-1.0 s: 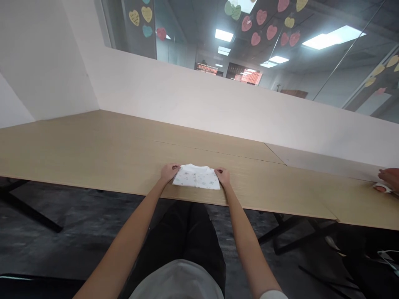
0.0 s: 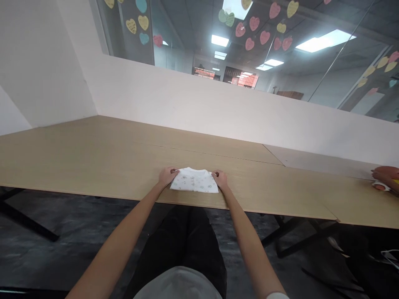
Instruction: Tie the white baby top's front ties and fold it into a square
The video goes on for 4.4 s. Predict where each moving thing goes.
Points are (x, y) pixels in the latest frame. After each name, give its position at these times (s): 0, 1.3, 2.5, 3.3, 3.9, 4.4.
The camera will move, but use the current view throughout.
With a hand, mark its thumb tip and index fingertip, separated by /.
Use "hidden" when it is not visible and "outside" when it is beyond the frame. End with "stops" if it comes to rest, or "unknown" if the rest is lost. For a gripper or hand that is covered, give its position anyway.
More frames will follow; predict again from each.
white patterned baby top: (194, 180) (196, 189) (201, 183) (198, 183) stops
left hand: (179, 171)/(179, 172) (163, 171)/(160, 168) (199, 169)/(198, 171) (198, 169)/(199, 170) (199, 169)/(200, 170) (200, 172)/(200, 174)
right hand: (213, 175)/(212, 175) (233, 179)/(234, 177) (216, 168)/(213, 164) (203, 169)/(201, 168) (204, 170)/(201, 167) (205, 167)/(205, 165)

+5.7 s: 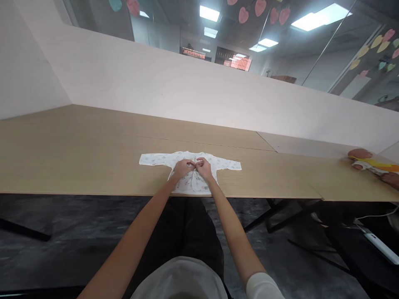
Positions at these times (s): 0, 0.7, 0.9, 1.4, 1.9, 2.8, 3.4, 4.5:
left hand: (194, 167)/(195, 166) (196, 174)/(194, 174) (195, 175)/(195, 175) (192, 174)/(197, 173) (193, 175)/(197, 174) (195, 176)/(198, 173) (193, 175)/(197, 173) (196, 158)/(195, 157)
right hand: (197, 165)/(197, 161) (200, 167)/(197, 163) (200, 174)/(195, 172) (199, 177)/(198, 174) (199, 176)/(200, 172) (196, 173)/(198, 171) (204, 174)/(205, 167) (201, 158)/(198, 158)

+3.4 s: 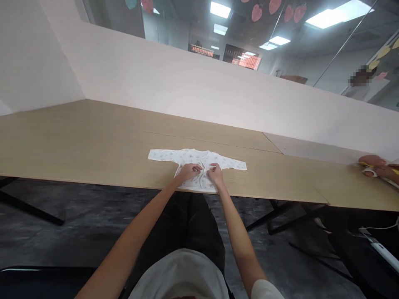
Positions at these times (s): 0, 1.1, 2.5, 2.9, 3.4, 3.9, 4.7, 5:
left hand: (198, 172)/(202, 170) (202, 156)/(200, 155) (199, 156)/(201, 155) (199, 157)/(202, 155) (200, 156)/(201, 156) (198, 155)/(200, 157) (199, 163)/(200, 162) (199, 163)/(202, 163)
right hand: (209, 171)/(210, 165) (206, 155)/(204, 155) (204, 156)/(202, 156) (205, 157)/(200, 157) (202, 157)/(201, 158) (204, 157)/(201, 157) (200, 159)/(199, 161) (203, 164)/(201, 160)

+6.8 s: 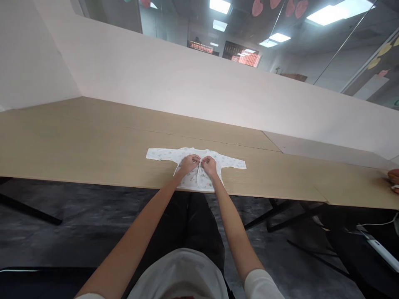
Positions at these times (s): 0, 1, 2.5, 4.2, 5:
white patterned baby top: (198, 170) (197, 170) (197, 170) (199, 153) (198, 165)
right hand: (203, 163)/(203, 161) (198, 166)/(198, 163) (199, 170)/(200, 168) (229, 141)/(231, 141) (233, 177)/(231, 179)

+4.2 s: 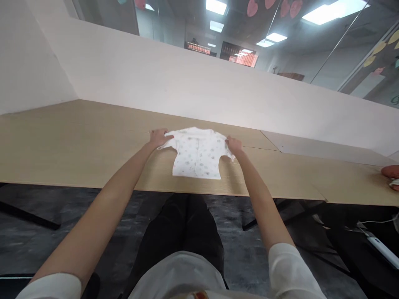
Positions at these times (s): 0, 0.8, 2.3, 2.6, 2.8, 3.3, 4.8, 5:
white patterned baby top: (197, 154) (196, 166) (197, 166) (196, 166) (197, 167) (199, 167) (195, 163) (195, 163)
left hand: (174, 136)/(168, 135) (149, 171)/(154, 167) (145, 163)/(143, 165) (145, 163)/(143, 166) (146, 164)/(144, 166) (203, 157)/(199, 158) (178, 154)/(177, 156) (179, 156)/(178, 157)
right hand: (227, 141)/(229, 141) (232, 178)/(229, 179) (195, 170)/(194, 165) (192, 170)/(191, 164) (187, 196)/(182, 189) (190, 235)/(184, 233) (217, 157)/(214, 158) (214, 158)/(213, 158)

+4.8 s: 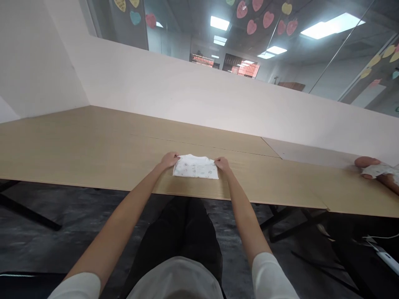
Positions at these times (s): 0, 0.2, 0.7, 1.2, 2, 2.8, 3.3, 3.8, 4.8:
white patterned baby top: (196, 167) (196, 167) (195, 169) (195, 170) (196, 170) (196, 170) (195, 161) (203, 154) (195, 175)
left hand: (180, 158)/(179, 160) (180, 160)/(180, 161) (179, 161)/(179, 160) (180, 161)/(179, 161) (180, 162)/(179, 161) (180, 161)/(180, 161) (180, 145)/(178, 147) (186, 126)/(181, 125) (158, 154)/(159, 155)
right hand: (217, 162)/(214, 163) (215, 163)/(214, 163) (214, 165)/(214, 165) (214, 165)/(214, 165) (214, 165)/(214, 165) (214, 165)/(214, 165) (218, 154)/(218, 155) (228, 132)/(229, 134) (238, 162)/(234, 162)

